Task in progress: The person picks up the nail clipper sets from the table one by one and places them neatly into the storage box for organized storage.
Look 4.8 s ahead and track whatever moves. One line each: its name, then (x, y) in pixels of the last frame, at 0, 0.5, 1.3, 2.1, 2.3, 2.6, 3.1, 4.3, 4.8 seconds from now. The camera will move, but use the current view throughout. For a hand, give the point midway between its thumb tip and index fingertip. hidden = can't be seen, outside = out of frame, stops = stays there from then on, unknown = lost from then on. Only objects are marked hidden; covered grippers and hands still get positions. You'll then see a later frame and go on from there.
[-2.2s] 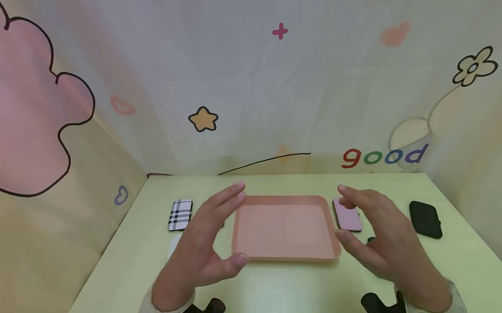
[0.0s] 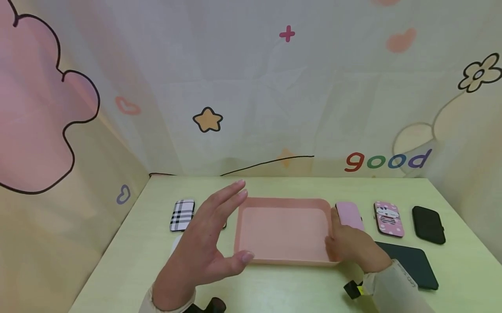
left hand: (250, 218) (252, 219) (258, 219) (245, 218) (240, 218) (233, 221) (222, 237) (207, 247) (205, 249)

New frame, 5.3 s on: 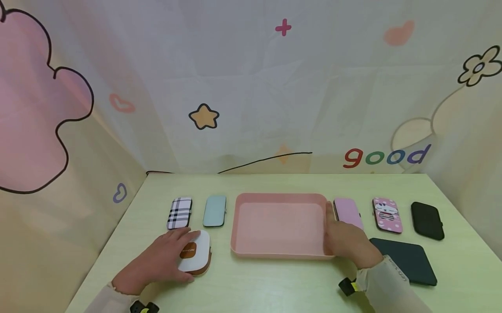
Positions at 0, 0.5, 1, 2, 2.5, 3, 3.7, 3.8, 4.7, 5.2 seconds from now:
white and brown square nail clipper case: (193, 252) (193, 251) (193, 252) (205, 234) (214, 225) (228, 216) (246, 210) (249, 209) (258, 210) (258, 214)
left hand: (202, 247) (203, 248) (204, 248) (214, 232) (222, 225) (235, 216) (252, 209) (255, 209) (265, 207) (265, 210)

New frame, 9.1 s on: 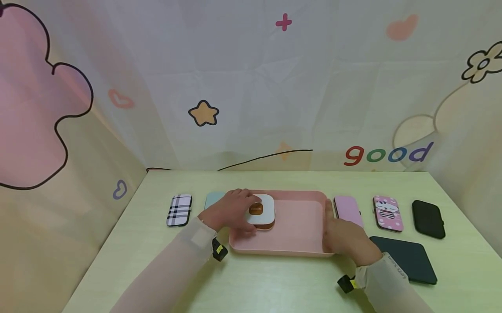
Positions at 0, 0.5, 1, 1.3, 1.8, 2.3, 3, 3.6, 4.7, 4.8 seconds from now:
left hand: (260, 212) (263, 204) (264, 202) (265, 203) (261, 200) (249, 195) (231, 195) (226, 200) (227, 205) (227, 205)

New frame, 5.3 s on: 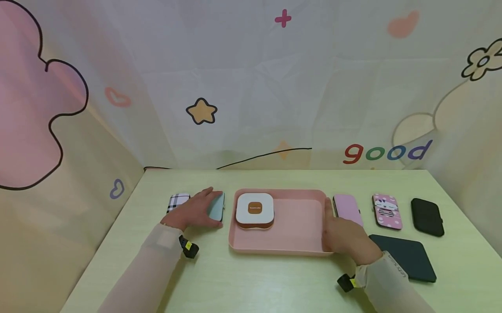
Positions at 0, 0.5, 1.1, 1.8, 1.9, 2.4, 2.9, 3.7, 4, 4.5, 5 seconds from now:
light blue nail clipper case: (214, 207) (213, 207) (214, 208) (216, 202) (217, 201) (224, 198) (235, 194) (267, 195) (276, 198) (294, 203) (304, 208)
left hand: (226, 205) (226, 204) (227, 206) (229, 200) (229, 199) (235, 196) (246, 191) (274, 193) (283, 196) (298, 201) (308, 206)

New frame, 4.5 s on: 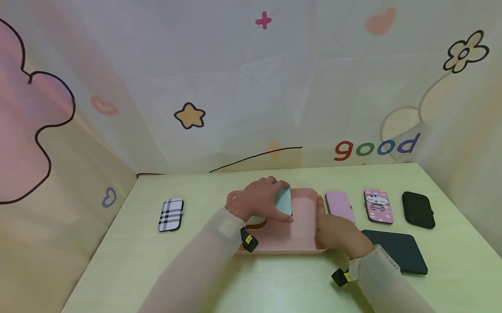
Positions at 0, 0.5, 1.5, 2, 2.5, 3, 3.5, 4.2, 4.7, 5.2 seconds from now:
light blue nail clipper case: (282, 203) (294, 207) (301, 215) (300, 217) (301, 216) (305, 212) stops
left hand: (290, 200) (299, 205) (307, 213) (305, 217) (303, 215) (305, 214) (306, 213) (306, 209) (294, 202) (278, 193)

